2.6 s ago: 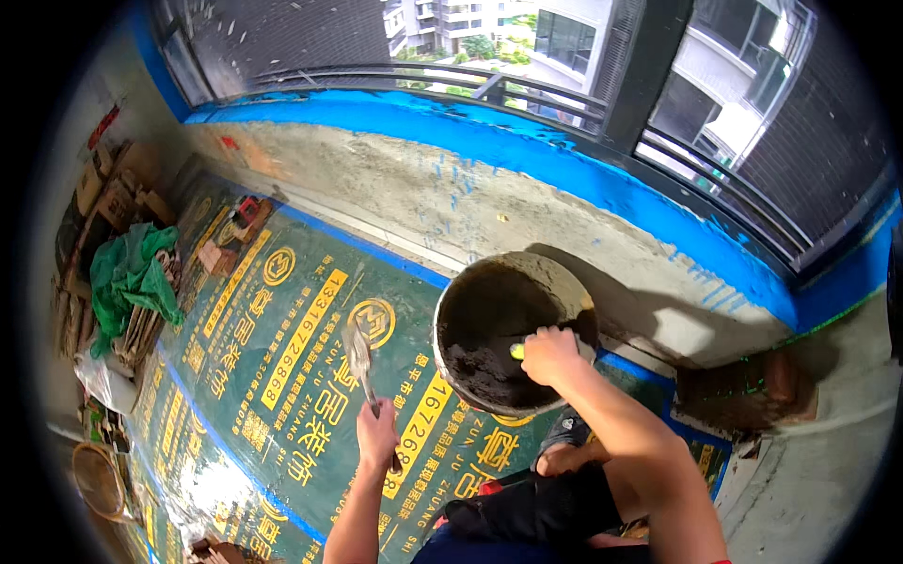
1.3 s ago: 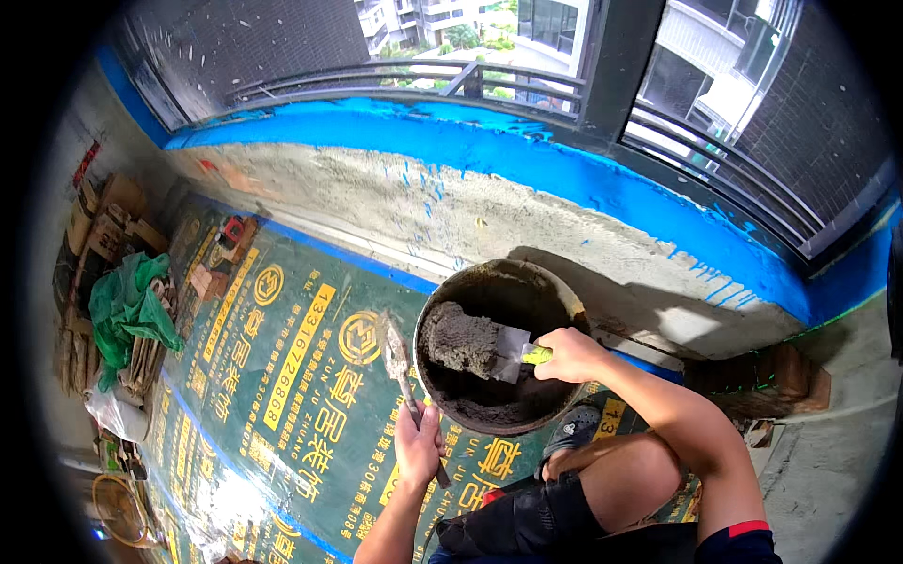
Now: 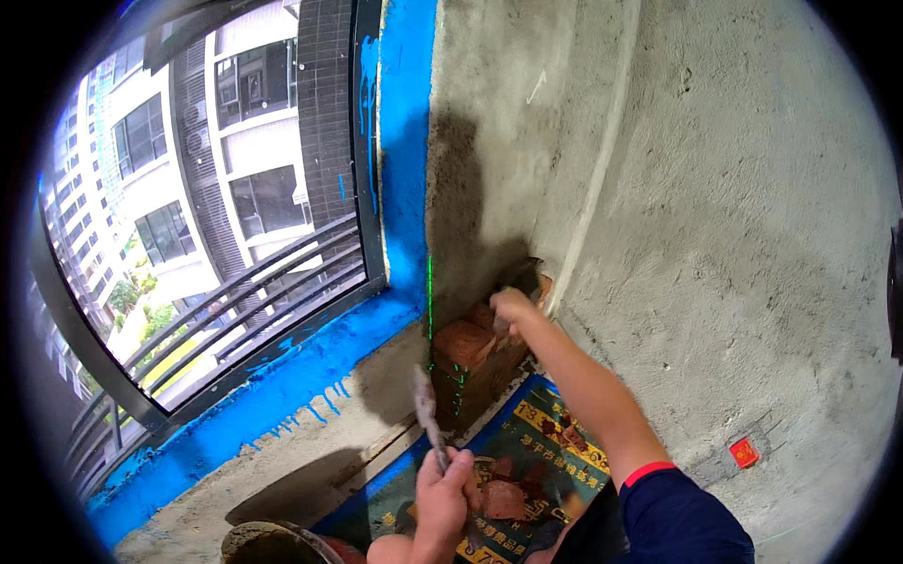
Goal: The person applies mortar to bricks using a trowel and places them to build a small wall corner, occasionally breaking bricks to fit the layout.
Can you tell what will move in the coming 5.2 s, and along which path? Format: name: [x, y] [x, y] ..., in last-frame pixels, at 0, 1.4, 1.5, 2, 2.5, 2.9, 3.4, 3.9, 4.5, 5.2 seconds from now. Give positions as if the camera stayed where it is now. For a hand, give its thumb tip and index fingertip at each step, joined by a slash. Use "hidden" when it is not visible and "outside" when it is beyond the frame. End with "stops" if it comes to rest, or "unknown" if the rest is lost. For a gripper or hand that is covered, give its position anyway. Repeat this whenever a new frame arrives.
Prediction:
wide trowel with green handle: [511, 293] outside outside outside [539, 403] [561, 294] [581, 270] [580, 269] [567, 306] [576, 301]
narrow steel brick cleaver: [432, 426] hidden hidden hidden [499, 489] [504, 496] [518, 494] [513, 496] [518, 495] [531, 493]
left hand: [473, 453]/[471, 462] [522, 439]/[529, 448] [520, 442]/[527, 451] [528, 475]/[531, 480] [529, 494]/[527, 500] [537, 496]/[535, 509] [545, 497]/[546, 506] [537, 500]/[538, 507] [547, 502]/[543, 509] [557, 499]/[558, 510]
right hand: [505, 297]/[510, 306] outside outside outside/[344, 563] [600, 437]/[588, 421] [602, 313]/[588, 302] [605, 277]/[611, 264] [592, 257]/[607, 258] [586, 282]/[598, 294] [589, 295]/[598, 292]

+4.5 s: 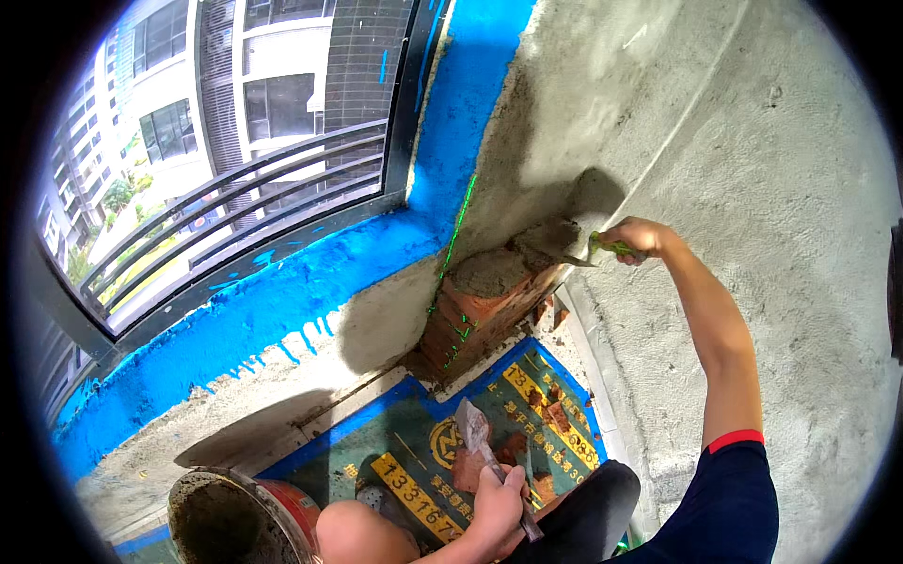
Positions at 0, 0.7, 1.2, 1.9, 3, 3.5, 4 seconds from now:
wide trowel with green handle: [573, 257] [582, 254] [528, 298] [615, 280] [531, 338] [548, 246] [571, 248]
right hand: [600, 237]/[608, 253] [598, 252]/[606, 252] [573, 288]/[576, 285] [588, 315]/[591, 315] [524, 359]/[525, 354] [560, 321]/[560, 293] [617, 296]/[613, 274]

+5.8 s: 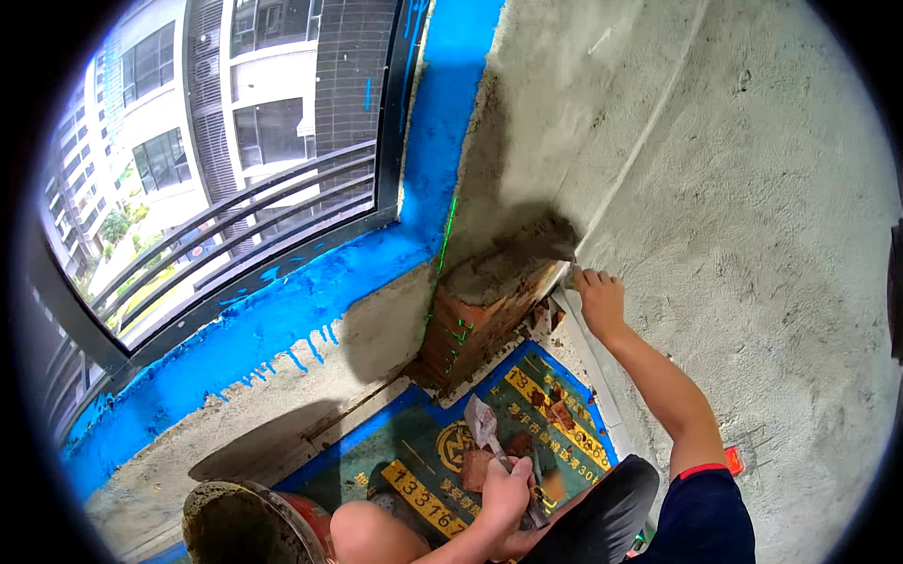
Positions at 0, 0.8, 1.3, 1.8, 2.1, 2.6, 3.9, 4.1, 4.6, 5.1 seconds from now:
wide trowel with green handle: [563, 254] [529, 291] [524, 337] [485, 381] [435, 309] outside hidden hidden hidden hidden
narrow steel brick cleaver: [498, 451] [499, 450] [489, 446] [452, 432] [473, 444] [495, 446] outside outside outside outside
left hand: [526, 459]/[522, 467] [527, 455]/[527, 468] [525, 455]/[521, 464] [495, 455]/[487, 458] [508, 438]/[507, 449] [528, 451]/[528, 459] [531, 456]/[523, 452] [524, 467]/[517, 466] [535, 477]/[524, 480] [584, 487]/[576, 487]
right hand: [589, 291]/[580, 269] [589, 325]/[572, 301] [533, 385]/[529, 370] [485, 432]/[487, 423] [517, 399]/[512, 378] [526, 535]/[536, 508] outside outside outside outside

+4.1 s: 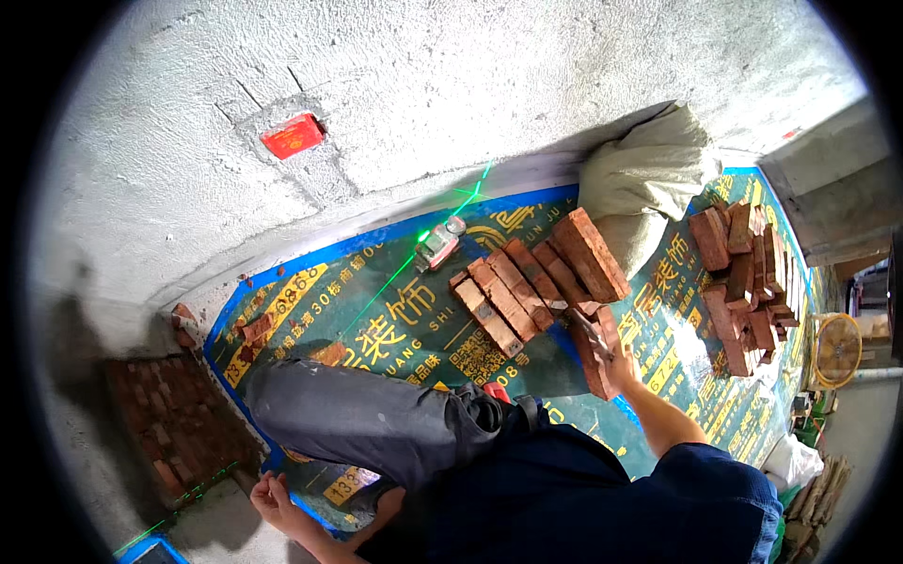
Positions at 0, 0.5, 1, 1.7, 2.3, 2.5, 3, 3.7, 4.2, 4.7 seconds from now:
narrow steel brick cleaver: [594, 338] [607, 359] [613, 358] [409, 366] [189, 441] [210, 437] [201, 457] [211, 472] [211, 479] [163, 491]
whole red brick: [597, 360] [600, 352] [588, 371] [339, 416] [202, 549] [163, 506] [144, 459] [141, 459] [143, 477] [148, 484]
left hand: [266, 482]/[269, 481] [277, 465]/[284, 469] [267, 449]/[272, 449] [268, 516]/[273, 441] [191, 557]/[186, 535] [154, 495]/[142, 491] [153, 460]/[133, 461] [147, 454]/[136, 458] [176, 507]/[164, 506] [177, 511]/[164, 500]
right hand: [602, 354]/[612, 349] [595, 387]/[625, 380] [611, 377]/[614, 385] [473, 441]/[456, 420] [194, 449]/[212, 461] [210, 446]/[220, 450] [211, 479]/[216, 476] [223, 493]/[225, 488] [217, 490]/[223, 490] [174, 494]/[179, 494]

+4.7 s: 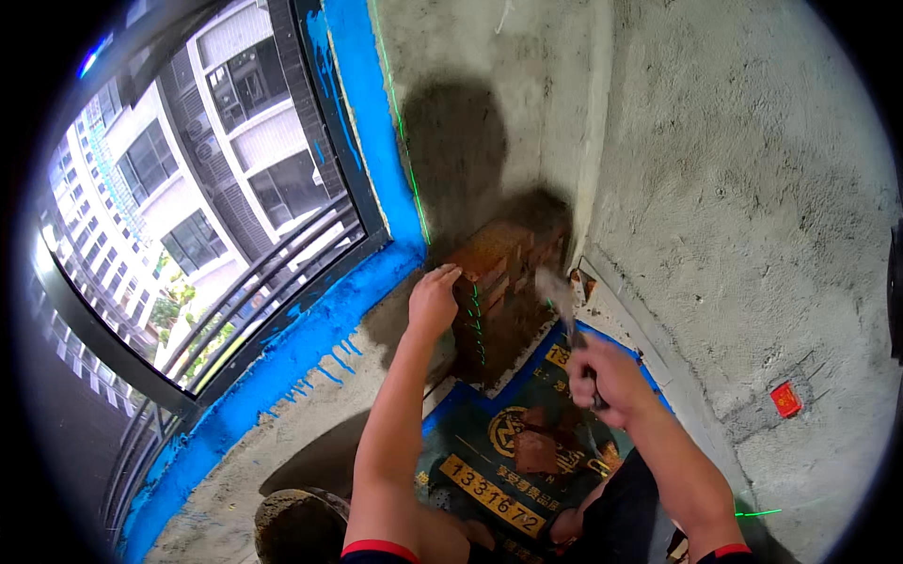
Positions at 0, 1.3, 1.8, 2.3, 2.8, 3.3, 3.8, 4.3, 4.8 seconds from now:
narrow steel brick cleaver: [570, 327] [570, 296] [518, 317] [487, 349] [478, 351] [552, 251] [527, 333] [500, 327] [511, 294]
left hand: [451, 287]/[460, 271] [476, 281]/[468, 272] [468, 283]/[458, 275] [470, 283]/[460, 274] [469, 283]/[459, 274] [472, 283]/[463, 274] [436, 244]/[435, 240] [427, 235]/[424, 237] [410, 234]/[410, 248]
right hand: [578, 349]/[571, 352] [553, 312]/[550, 325] [509, 334]/[509, 352] [474, 368]/[466, 390] [466, 361]/[452, 381] [551, 266]/[537, 287] [530, 365]/[538, 364] [517, 349]/[531, 351] [526, 325]/[536, 325]

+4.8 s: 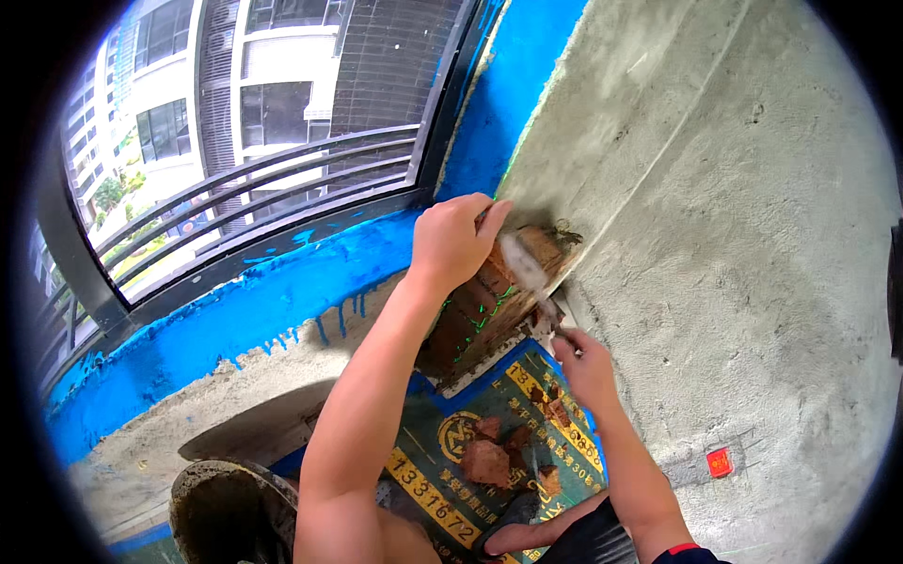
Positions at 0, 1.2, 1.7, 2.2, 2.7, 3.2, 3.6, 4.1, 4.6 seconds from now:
narrow steel brick cleaver: [545, 303] [671, 414] [682, 410] [674, 415] [655, 393] [637, 389] [639, 397] [699, 407] [697, 420]
half red brick: [485, 462] [482, 468] [483, 446] [609, 301] [569, 234] [556, 238] [559, 242] [586, 237] [586, 237]
left hand: [504, 207]/[487, 219] [467, 468]/[499, 465] [479, 463]/[471, 432] [611, 298]/[585, 276] [570, 242]/[549, 198] [548, 250]/[539, 213] [549, 251]/[541, 223] [543, 352]/[531, 346] [470, 474]/[471, 441]
right hand: [554, 338]/[556, 340] [672, 418]/[674, 435] [683, 414]/[681, 433] [668, 420]/[671, 437] [650, 408]/[657, 418] [636, 414]/[644, 419] [636, 419]/[643, 425] [700, 415]/[703, 426] [702, 430]/[701, 433]

